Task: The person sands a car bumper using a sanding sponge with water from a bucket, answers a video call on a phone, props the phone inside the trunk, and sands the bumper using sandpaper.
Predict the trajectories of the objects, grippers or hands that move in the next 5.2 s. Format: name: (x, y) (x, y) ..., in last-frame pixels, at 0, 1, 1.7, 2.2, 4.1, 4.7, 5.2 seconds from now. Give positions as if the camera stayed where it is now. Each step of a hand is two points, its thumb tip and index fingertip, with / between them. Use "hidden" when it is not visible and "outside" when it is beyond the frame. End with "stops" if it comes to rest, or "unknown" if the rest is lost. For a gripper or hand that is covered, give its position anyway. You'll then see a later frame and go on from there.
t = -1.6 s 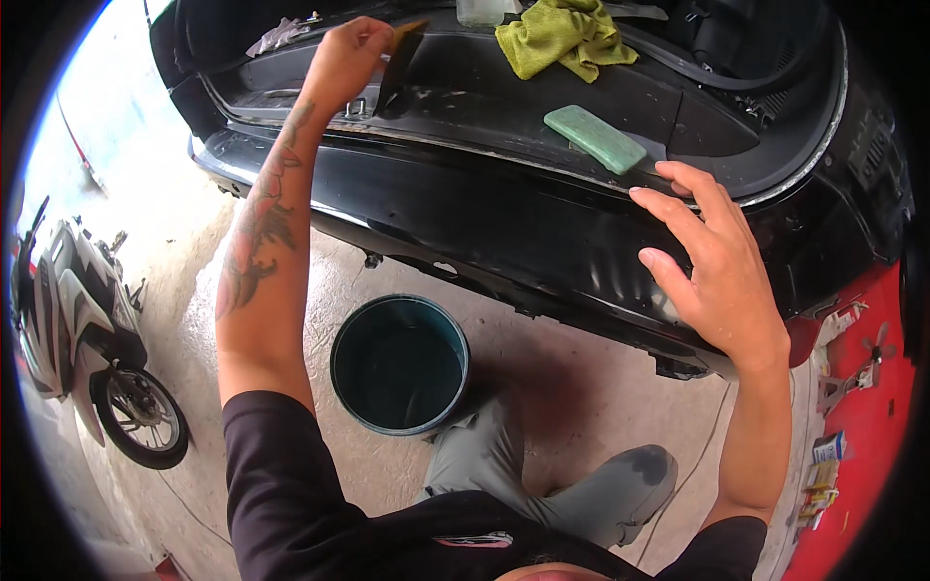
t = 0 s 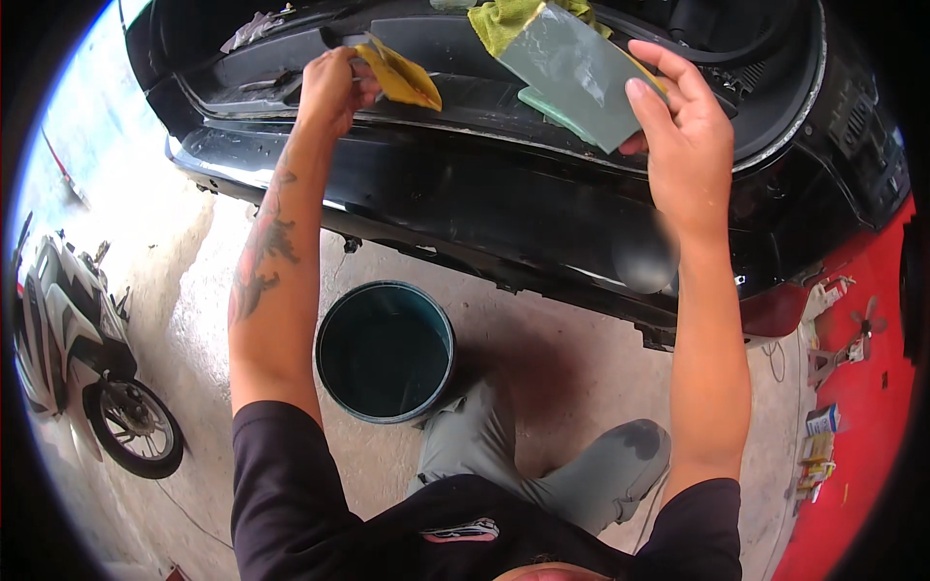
grey sandpaper sheet with yellow backing: (400, 76) (426, 67) (426, 67) (426, 67) hidden hidden hidden
grey sandpaper sheet: (578, 76) (404, 353) (417, 347) (347, 313) (122, 142) (98, 154) (94, 163)
left hand: (353, 41)/(368, 43) (408, 393)/(399, 390) (447, 532)/(424, 511) (164, 457)/(169, 453) (54, 281)/(54, 290) (42, 306)/(42, 316) (44, 305)/(44, 315)
right hand: (627, 83)/(625, 50) (420, 341)/(413, 332) (412, 351)/(414, 339) (350, 311)/(349, 308) (120, 149)/(124, 145) (98, 156)/(100, 154) (94, 165)/(96, 164)

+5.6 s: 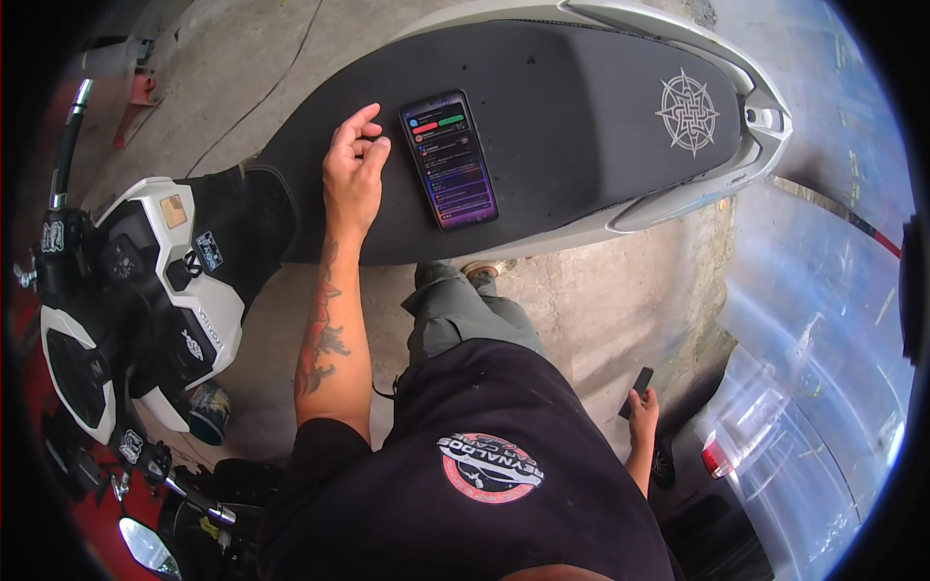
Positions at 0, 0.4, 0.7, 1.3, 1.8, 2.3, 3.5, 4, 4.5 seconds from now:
grey sandpaper sheet: (638, 389) (635, 388) (634, 388) (630, 388) (626, 387) (623, 388) (611, 386) stops
right hand: (631, 388)/(633, 386) (628, 387)/(631, 385) (626, 387)/(628, 386) (623, 386)/(625, 384) (620, 385)/(622, 386) (616, 386)/(618, 386) (605, 385)/(608, 383) stops

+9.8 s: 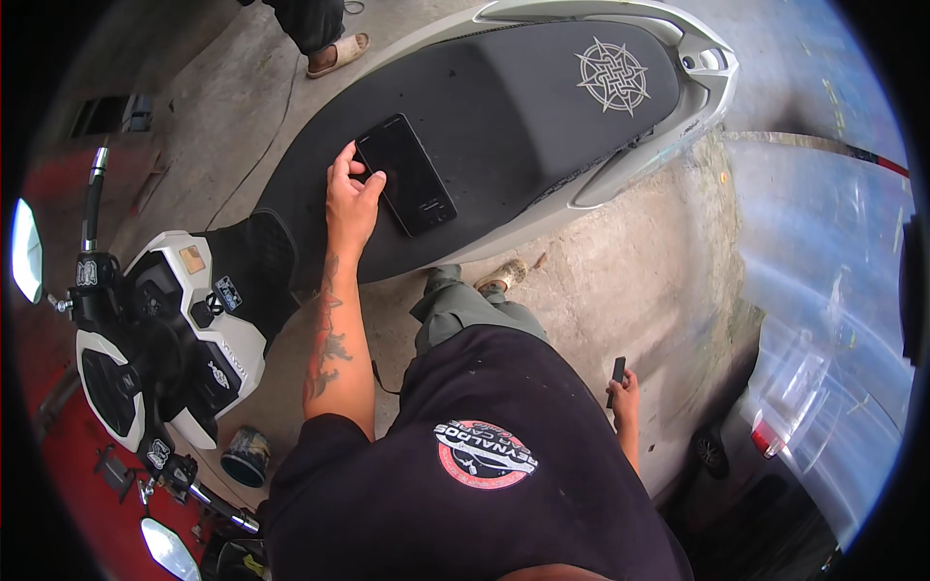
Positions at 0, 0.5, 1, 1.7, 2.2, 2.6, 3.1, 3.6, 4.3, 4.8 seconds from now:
left hand: (380, 169)/(354, 139) (378, 169)/(353, 138) (378, 167)/(356, 137) (376, 166)/(358, 137) (376, 168)/(358, 138) (377, 167)/(360, 137) (377, 168)/(360, 137) (382, 180)/(351, 140) (403, 201)/(354, 155) (421, 201)/(357, 141)

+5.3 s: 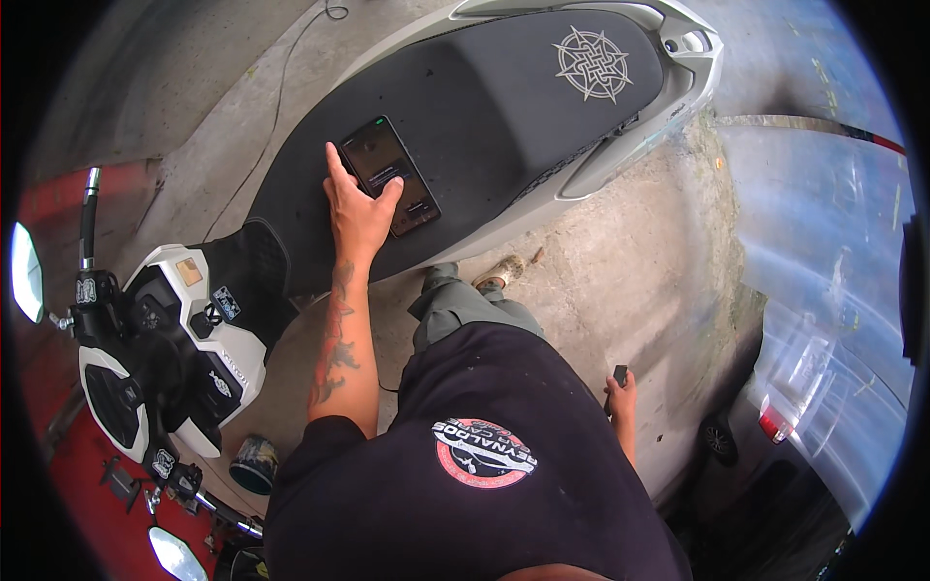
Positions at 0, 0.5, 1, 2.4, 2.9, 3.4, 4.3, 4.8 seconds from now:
grey sandpaper sheet: (620, 376) (621, 375) (621, 374) (622, 372) (620, 370) (617, 339) (506, 290) (422, 255)
black smartphone: (389, 176) (389, 176) (389, 176) (389, 176) (389, 176) (385, 185) (387, 379) (347, 500)
left hand: (398, 178)/(326, 143) (389, 199)/(329, 146) (387, 221)/(337, 142) (384, 217)/(336, 142) (352, 161)/(335, 138) (329, 153)/(337, 145) (323, 366)/(321, 351) (340, 505)/(335, 498)
right hand: (608, 374)/(616, 366) (608, 371)/(618, 363) (607, 371)/(615, 365) (608, 369)/(617, 361) (607, 367)/(615, 361) (604, 340)/(614, 330) (600, 267)/(605, 265) (420, 272)/(417, 257)

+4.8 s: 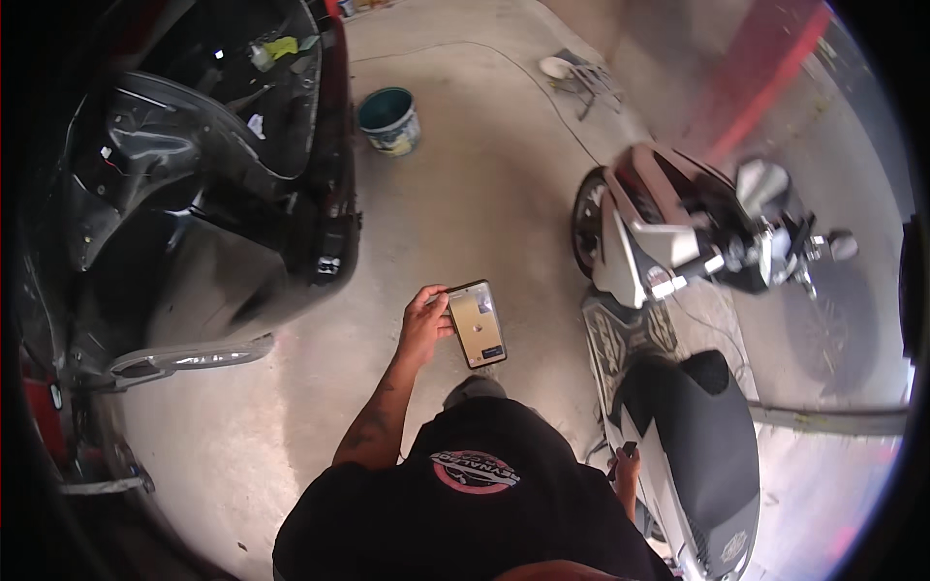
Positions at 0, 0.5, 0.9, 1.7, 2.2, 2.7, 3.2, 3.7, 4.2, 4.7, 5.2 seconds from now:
grey sandpaper sheet: (629, 450) hidden hidden hidden (532, 62) (551, 80) (521, 55) (513, 53) (514, 54) (512, 58) (513, 48)
black smartphone: (477, 324) (412, 211) (392, 111) (328, 85) (281, 92) (285, 106) (285, 110) (286, 114) stops
left hand: (445, 292)/(449, 287) (375, 193)/(382, 192) (355, 104)/(361, 106) (304, 90)/(305, 92) (263, 94)/(262, 96) (268, 108)/(266, 110) (267, 112)/(265, 117) (269, 117)/(266, 123) (274, 118)/(271, 125) (273, 118)/(271, 129) (273, 122)/(267, 134)
right hand: (617, 447)/(623, 444) (589, 405)/(598, 403) (578, 255)/(586, 253) (560, 153)/(569, 158) (522, 67)/(526, 68) (541, 90)/(548, 92) (511, 61)/(515, 62) (506, 60)/(509, 60) (506, 61)/(509, 61) (505, 63)/(509, 63) (507, 54)/(509, 55)

